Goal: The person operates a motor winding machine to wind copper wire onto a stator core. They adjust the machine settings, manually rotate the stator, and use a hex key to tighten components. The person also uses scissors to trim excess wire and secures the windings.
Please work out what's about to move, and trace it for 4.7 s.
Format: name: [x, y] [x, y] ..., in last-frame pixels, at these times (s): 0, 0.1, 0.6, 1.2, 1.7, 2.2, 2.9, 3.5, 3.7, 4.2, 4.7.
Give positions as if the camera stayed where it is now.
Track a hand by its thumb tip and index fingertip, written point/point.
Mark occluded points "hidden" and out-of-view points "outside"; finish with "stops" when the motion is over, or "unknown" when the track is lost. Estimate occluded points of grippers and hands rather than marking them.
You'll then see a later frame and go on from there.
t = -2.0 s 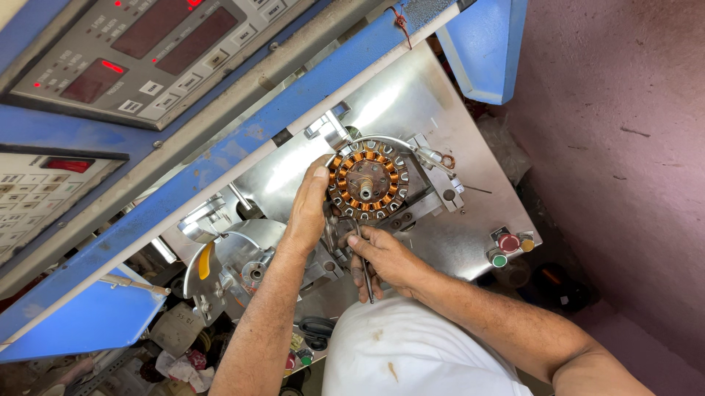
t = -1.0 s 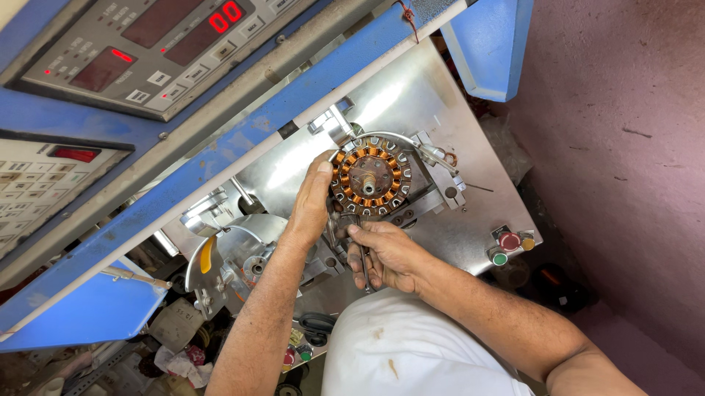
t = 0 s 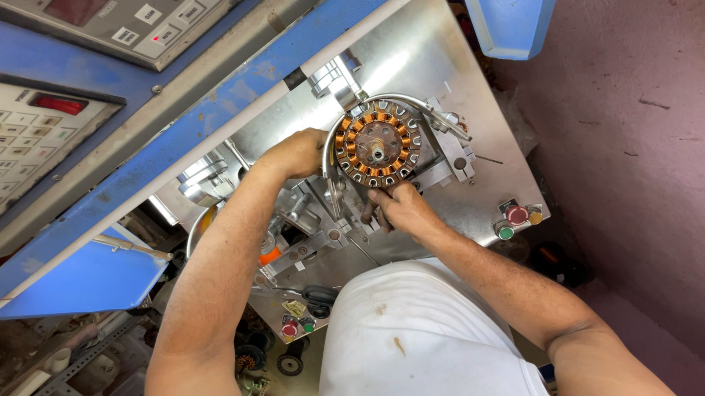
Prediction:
left hand: [331, 161]/[333, 153] [333, 159]/[336, 155] [337, 163]/[339, 160] [340, 166]/[337, 161] [340, 166]/[338, 162] [338, 158]/[337, 157] [342, 157]/[336, 156] [343, 153]/[337, 152] [339, 154]/[337, 150] stops
right hand: [372, 194]/[368, 207] [373, 192]/[368, 203] [372, 190]/[370, 200] [384, 192]/[379, 203] [383, 208]/[384, 200] [369, 184]/[363, 176] [368, 184]/[363, 171] [372, 192]/[377, 180] [378, 190]/[384, 188] [375, 191]/[385, 191] [365, 197]/[361, 202]

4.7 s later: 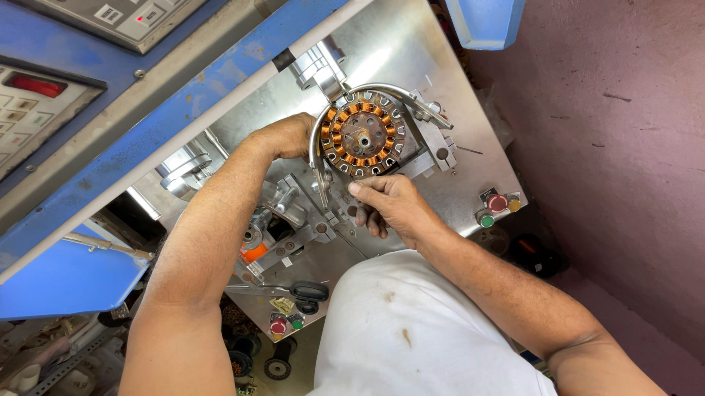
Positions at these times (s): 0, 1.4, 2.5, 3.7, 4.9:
large L-shaped hex key: hidden [355, 188] hidden [372, 184] [374, 192]
right hand: [355, 188]/[350, 194] [354, 197]/[348, 203] [368, 201]/[364, 176] [372, 188]/[367, 184] [373, 197]/[370, 179]

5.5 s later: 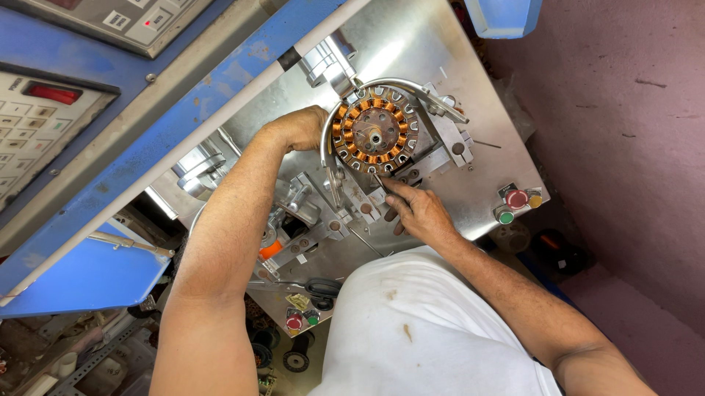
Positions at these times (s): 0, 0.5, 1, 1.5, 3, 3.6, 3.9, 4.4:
large L-shaped hex key: [384, 191] [386, 191] [385, 191] [384, 192] [386, 186] [387, 205] [387, 205] [378, 209]
left hand: [337, 151]/[334, 141] [333, 150]/[333, 144] [339, 148]/[340, 143] [343, 150]/[342, 143] [354, 202]/[341, 176] [349, 191]/[343, 178] [350, 193]/[347, 173] [356, 188]/[347, 179]
right hand: [386, 202]/[381, 182] [388, 203]/[383, 183] [388, 203]/[383, 183] [386, 200]/[381, 178] [382, 186]/[384, 188] [395, 220]/[395, 215] [390, 219]/[390, 215] [373, 221]/[376, 214]

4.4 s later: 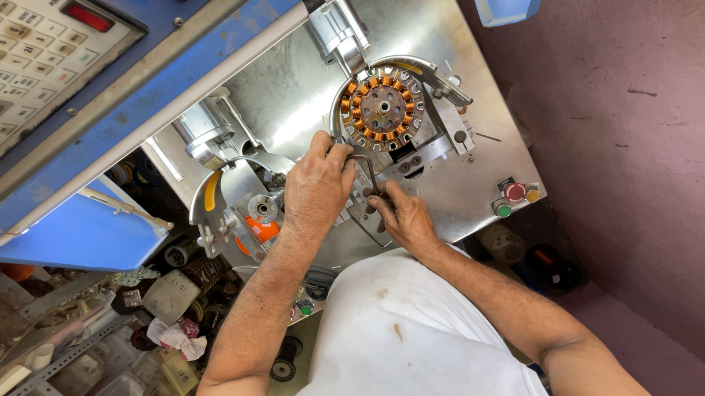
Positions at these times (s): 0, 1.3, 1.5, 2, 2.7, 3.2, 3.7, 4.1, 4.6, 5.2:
large L-shaped hex key: [374, 187] [377, 193] [378, 191] [375, 190] [374, 204] [373, 207] [352, 229] [349, 231] stops
left hand: [355, 162]/[346, 153] [355, 163]/[348, 154] [356, 162]/[349, 152] [353, 156]/[346, 146] [348, 157]/[339, 133] [354, 192]/[365, 181] [355, 235]/[349, 228] [346, 240]/[343, 231] [346, 239]/[338, 230] [347, 239]/[336, 227]
right hand: [369, 200]/[372, 195] [375, 204]/[361, 204] [378, 197]/[362, 201] [370, 199]/[364, 201] [361, 211]/[362, 210] [381, 230]/[380, 220] [495, 206]/[481, 190] [493, 196]/[495, 174] [490, 206]/[497, 167] [479, 219]/[484, 167]

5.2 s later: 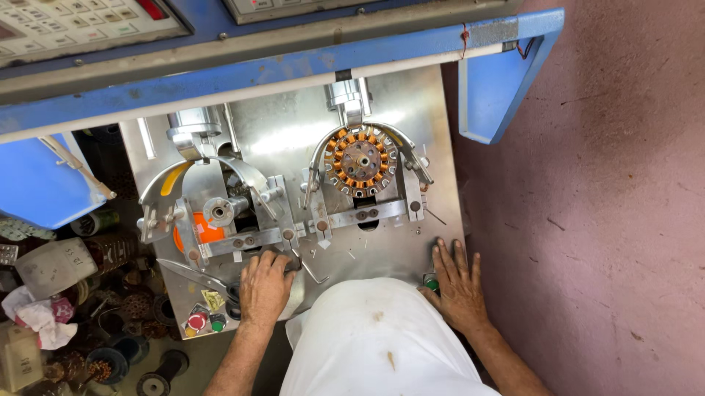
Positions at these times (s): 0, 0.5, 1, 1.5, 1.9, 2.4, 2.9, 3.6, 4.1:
large L-shaped hex key: [291, 268] [278, 268] [273, 272] stops
thin copper wire: hidden hidden [381, 162] [376, 168] [375, 183] [377, 194] [376, 198] [388, 204] [389, 199]
left hand: [294, 273]/[287, 258] [310, 264]/[297, 258] [366, 206]/[365, 198] [366, 180]/[365, 175] [370, 177]/[376, 180] [375, 201]/[382, 203] [375, 207]/[380, 208] [387, 215]/[392, 219] [388, 213]/[393, 215]
right hand: [418, 288]/[436, 244] [395, 169]/[400, 139] [387, 162]/[387, 153] [384, 158]/[384, 146] [381, 208]/[381, 199] [417, 270]/[415, 248] [430, 290]/[429, 262] [438, 287]/[438, 264] [431, 290]/[440, 256]

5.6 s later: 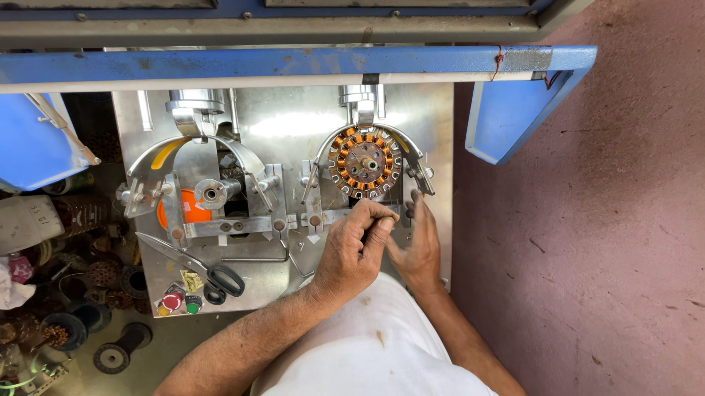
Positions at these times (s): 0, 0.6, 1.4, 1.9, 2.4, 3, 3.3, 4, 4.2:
thin copper wire: [389, 209] [386, 211] [389, 213] [380, 214] [372, 207] [375, 213] [385, 212] [387, 201] [387, 201]
left hand: [389, 220]/[390, 221] [389, 223]/[388, 222] [384, 227]/[386, 227] [374, 222]/[374, 223] [370, 215]/[371, 216] [372, 224]/[372, 227] [384, 228]/[383, 227] [396, 232]/[394, 227] [395, 231]/[395, 227]
right hand: [383, 234]/[422, 196] [373, 199]/[407, 165] [414, 249]/[420, 223] [421, 283]/[439, 269] [412, 286]/[443, 261] [414, 280]/[434, 255] [417, 277]/[430, 250] [415, 272]/[424, 247] [414, 274]/[423, 248]

